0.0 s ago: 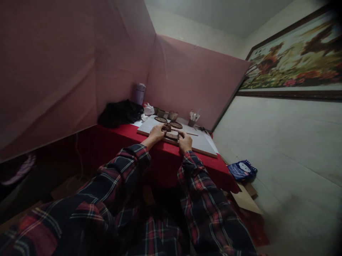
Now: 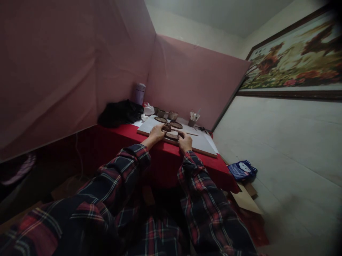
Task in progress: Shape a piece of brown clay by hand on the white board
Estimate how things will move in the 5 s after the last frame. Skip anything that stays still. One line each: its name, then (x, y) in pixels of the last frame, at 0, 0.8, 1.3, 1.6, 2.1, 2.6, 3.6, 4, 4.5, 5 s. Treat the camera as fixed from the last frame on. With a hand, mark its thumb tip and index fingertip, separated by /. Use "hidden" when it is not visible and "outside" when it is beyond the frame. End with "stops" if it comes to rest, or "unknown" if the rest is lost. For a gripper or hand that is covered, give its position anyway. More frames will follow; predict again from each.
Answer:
left hand: (166, 132)/(168, 129) (164, 134)/(167, 133) (169, 133)/(168, 134) (170, 133)/(170, 133) (170, 135)/(172, 135) (172, 137)/(173, 135) (171, 132)/(170, 132) (169, 133)/(169, 131) (169, 134)/(168, 134) (169, 134)/(168, 134)

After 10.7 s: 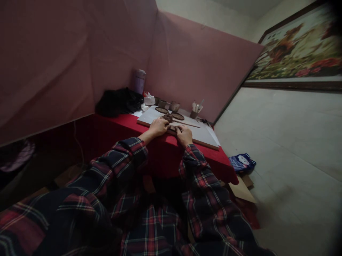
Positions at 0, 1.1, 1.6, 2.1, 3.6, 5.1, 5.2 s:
flat brown clay piece: (172, 131) (172, 130) (175, 124) stops
left hand: (170, 126)/(170, 126) (168, 125)/(171, 123) (167, 122)/(172, 117) (166, 126)/(172, 120) (166, 127)/(170, 123) stops
right hand: (176, 127)/(174, 127) (176, 128)/(175, 125) (181, 126)/(178, 122) (178, 128)/(179, 122) (180, 129)/(179, 125) stops

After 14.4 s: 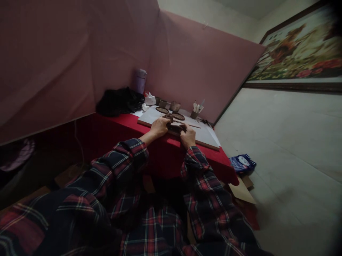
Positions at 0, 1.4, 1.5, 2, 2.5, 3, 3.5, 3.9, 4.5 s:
left hand: (166, 126)/(171, 125) (171, 124)/(171, 125) (171, 124)/(172, 124) (173, 123)/(170, 128) (173, 127)/(173, 127) stops

